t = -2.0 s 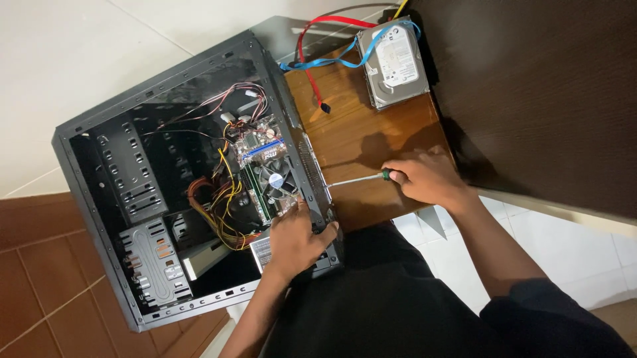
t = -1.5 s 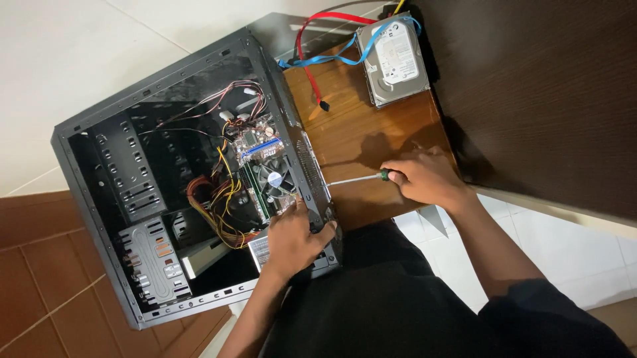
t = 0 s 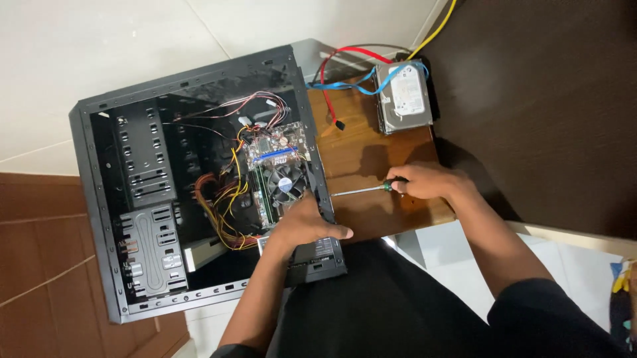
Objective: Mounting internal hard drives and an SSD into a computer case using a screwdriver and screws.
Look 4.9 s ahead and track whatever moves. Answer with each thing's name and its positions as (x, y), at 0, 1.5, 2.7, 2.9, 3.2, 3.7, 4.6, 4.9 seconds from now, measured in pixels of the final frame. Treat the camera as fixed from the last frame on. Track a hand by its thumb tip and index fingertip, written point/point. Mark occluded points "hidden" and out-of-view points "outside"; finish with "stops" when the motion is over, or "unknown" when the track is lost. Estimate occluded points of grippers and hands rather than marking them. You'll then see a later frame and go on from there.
left hand: (362, 238)/(316, 198) (351, 249)/(316, 206) (346, 250)/(306, 204) stops
right hand: (394, 185)/(387, 181) (399, 189)/(395, 181) (403, 213)/(388, 187) (402, 206)/(390, 182) (399, 193)/(393, 183) (406, 208)/(388, 172) (402, 203)/(391, 176) (400, 194)/(392, 184)

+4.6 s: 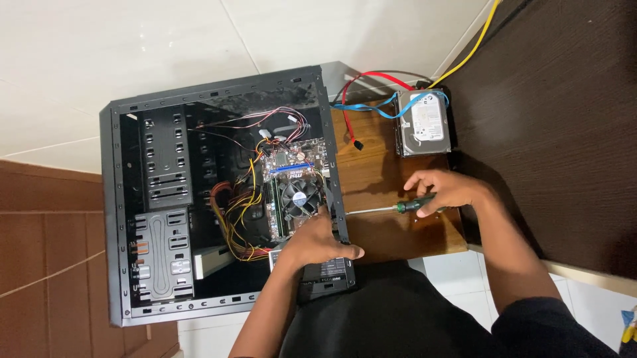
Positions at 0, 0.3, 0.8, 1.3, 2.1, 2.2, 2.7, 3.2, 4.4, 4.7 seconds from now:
green-handled screwdriver: (396, 207) (396, 210) (395, 208) (396, 207) (403, 205) (403, 204) (405, 205) (403, 204) (424, 187) (439, 194)
left hand: (366, 255)/(326, 213) (366, 257)/(324, 214) (367, 256)/(325, 211) (365, 258)/(326, 213) (365, 254)/(330, 212) (370, 256)/(335, 212) (370, 255)/(336, 214) (363, 255)/(332, 215) (331, 189)/(322, 189) (336, 185)/(323, 178)
right hand: (420, 217)/(409, 190) (417, 208)/(409, 198) (420, 219)/(406, 191) (412, 198)/(412, 199) (418, 199)/(414, 198) (418, 195)/(414, 197) (424, 211)/(415, 190) (422, 216)/(410, 189) (436, 205)/(433, 190) (442, 215)/(446, 205)

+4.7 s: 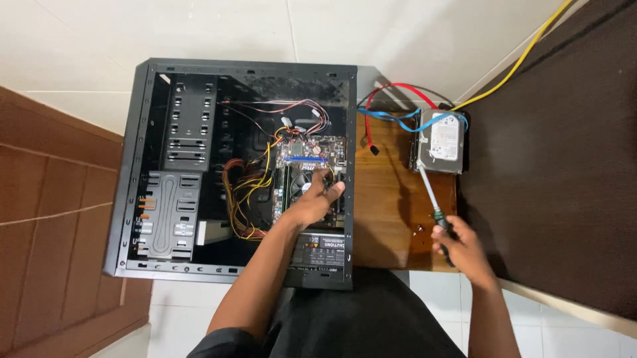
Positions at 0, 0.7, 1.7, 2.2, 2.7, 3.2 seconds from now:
green-handled screwdriver: (436, 209) (402, 190) (398, 187) (382, 184) stops
left hand: (342, 179)/(329, 172) (342, 185)/(327, 174) (315, 195)/(318, 181) (168, 181)/(116, 163) (144, 185)/(121, 164) (145, 189)/(133, 166)
right hand: (435, 229)/(440, 220) (414, 202)/(413, 192) (401, 196)/(402, 180) (329, 205)/(338, 168) (338, 206)/(340, 162) (340, 208)/(341, 163)

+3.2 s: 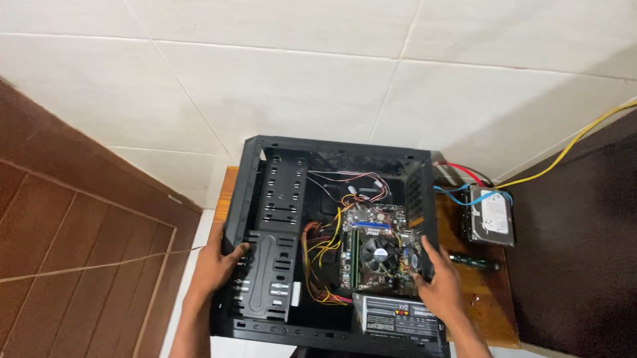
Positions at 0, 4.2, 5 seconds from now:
open black computer case: (333, 247) (347, 244) (341, 239)
left hand: (243, 250)/(230, 226) (250, 75)/(241, 61) (279, 160)/(277, 160)

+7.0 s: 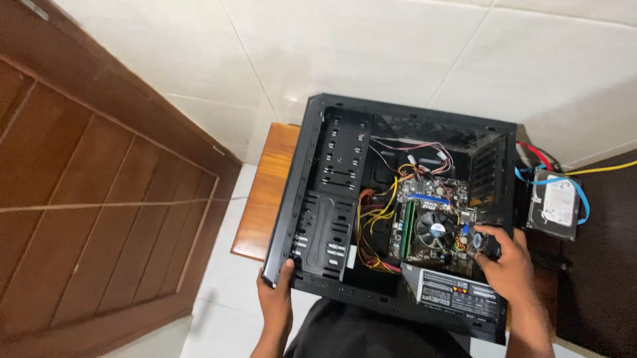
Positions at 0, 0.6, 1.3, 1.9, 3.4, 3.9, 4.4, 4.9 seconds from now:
hard drive with white label and green circuit board: (554, 204) (554, 204) (554, 204) (554, 204) (552, 211) (592, 278) (483, 303) (438, 290)
left hand: (288, 263)/(281, 262) (298, 269)/(286, 262) (299, 268)/(266, 259) (317, 184)/(290, 164) (310, 181)/(293, 151) (309, 176)/(292, 146) (349, 214)/(338, 186) (433, 346)/(435, 250)
right hand: (480, 261)/(477, 229) (478, 259)/(475, 228) (481, 259)/(474, 228) (480, 260)/(477, 228) (545, 228)/(583, 228) outside/(578, 237) (511, 355)/(488, 292) (436, 350)/(448, 258)

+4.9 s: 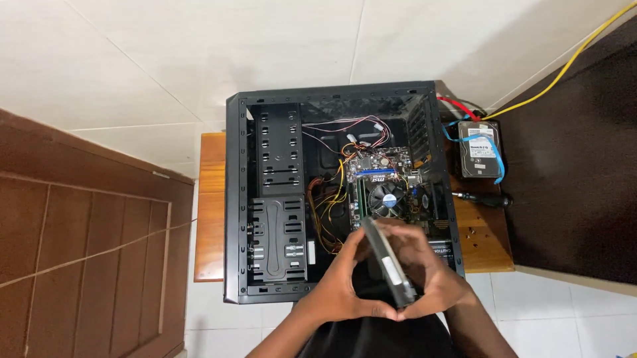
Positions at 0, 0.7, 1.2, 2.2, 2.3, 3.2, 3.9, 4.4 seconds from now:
hard drive with white label and green circuit board: (388, 262) (363, 250) (380, 234) (406, 176) (404, 178) (342, 141) (335, 151) (328, 156)
left hand: (392, 319)/(377, 224) (346, 227)/(354, 212) (355, 227)/(344, 206) (354, 215)/(326, 175) (359, 214)/(332, 179) (313, 195)/(329, 171) (238, 155)/(237, 140) (239, 155)/(238, 142)
right hand: (397, 320)/(387, 230) (383, 262)/(360, 237) (396, 251)/(392, 237) (418, 190)/(422, 185) (414, 190)/(418, 188) (360, 148)/(354, 137) (346, 156)/(340, 144) (340, 161)/(334, 150)

